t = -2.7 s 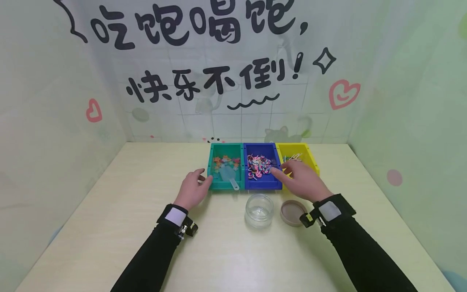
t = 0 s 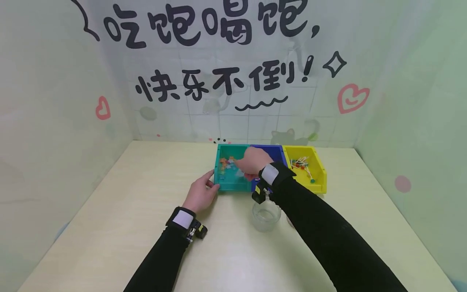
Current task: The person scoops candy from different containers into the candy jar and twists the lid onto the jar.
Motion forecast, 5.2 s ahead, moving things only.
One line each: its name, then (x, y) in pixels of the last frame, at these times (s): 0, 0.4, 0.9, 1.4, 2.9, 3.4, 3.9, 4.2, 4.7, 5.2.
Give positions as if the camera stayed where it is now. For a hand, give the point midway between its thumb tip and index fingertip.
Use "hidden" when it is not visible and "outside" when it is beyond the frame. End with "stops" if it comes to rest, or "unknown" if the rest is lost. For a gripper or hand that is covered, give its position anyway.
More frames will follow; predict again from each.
translucent plastic scoop: (238, 171) (239, 163) (237, 162) (231, 167) (238, 174) (240, 169) (247, 166) (251, 162) (257, 158) (264, 158)
right hand: (238, 169) (243, 168) (241, 165) (235, 167) (253, 177) (256, 175) (263, 172) (267, 169) (274, 165) (282, 163)

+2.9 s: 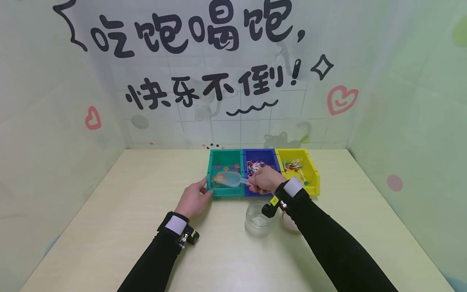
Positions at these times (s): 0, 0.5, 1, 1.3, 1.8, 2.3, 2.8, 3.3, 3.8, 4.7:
translucent plastic scoop: (231, 178) (232, 174) (239, 170) (243, 166) (248, 163) (255, 162) (266, 164) (276, 169) (283, 176) (291, 183)
left hand: (209, 181) (208, 181) (208, 182) (205, 180) (206, 176) (209, 178) (219, 180) (234, 190) (250, 205) (253, 213)
right hand: (245, 181) (248, 179) (255, 176) (259, 172) (265, 169) (273, 166) (285, 166) (294, 169) (300, 174) (308, 178)

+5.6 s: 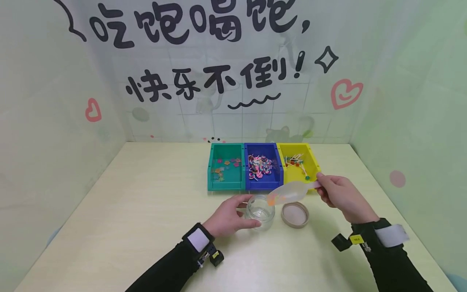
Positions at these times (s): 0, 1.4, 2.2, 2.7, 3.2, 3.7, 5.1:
translucent plastic scoop: (291, 192) (288, 194) (288, 192) (286, 185) (286, 176) (290, 167) (291, 168)
left hand: (254, 207) (254, 207) (254, 208) (253, 206) (244, 190) (232, 175) (209, 165)

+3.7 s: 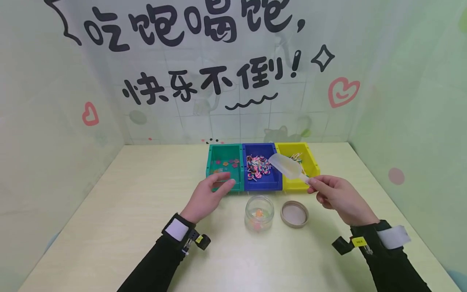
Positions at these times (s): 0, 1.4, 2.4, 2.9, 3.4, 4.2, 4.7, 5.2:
translucent plastic scoop: (288, 167) (289, 167) (279, 171) (274, 174) (271, 174) (268, 172) stops
left hand: (230, 176) (207, 167) (206, 174) (209, 173) (210, 171) (210, 169) (210, 168) (209, 166)
right hand: (301, 183) (301, 181) (289, 177) (283, 177) (277, 175) (271, 176) stops

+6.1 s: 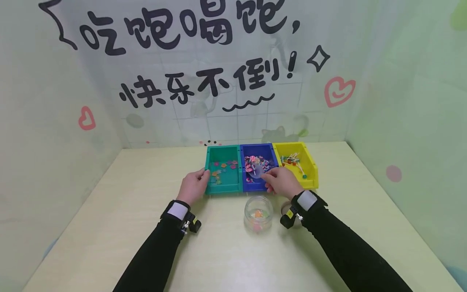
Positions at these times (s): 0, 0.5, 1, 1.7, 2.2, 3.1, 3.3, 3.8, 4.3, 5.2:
translucent plastic scoop: (258, 170) (260, 169) (262, 168) (267, 165) (269, 163) (275, 161) (277, 159) (279, 160) (282, 162) (290, 168)
left hand: (207, 168) (207, 168) (207, 168) (207, 168) (202, 167) (210, 169) (213, 173) (225, 181) (241, 193) (252, 207)
right hand: (259, 177) (263, 177) (268, 179) (275, 176) (279, 173) (288, 170) (291, 168) (296, 166) (301, 166) (310, 169)

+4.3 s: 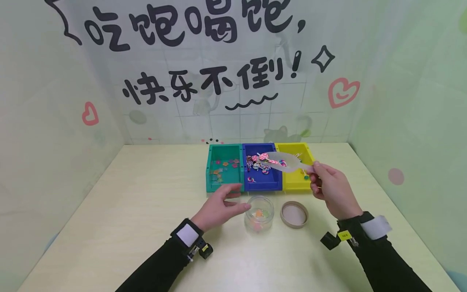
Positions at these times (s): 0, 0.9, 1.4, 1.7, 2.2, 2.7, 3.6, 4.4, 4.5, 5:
translucent plastic scoop: (285, 162) (292, 168) (295, 174) (294, 182) (290, 194) stops
left hand: (242, 193) (253, 207) (253, 207) unknown
right hand: (303, 166) (312, 170) (316, 174) (314, 178) (308, 185) (302, 185) (300, 182) (304, 183) stops

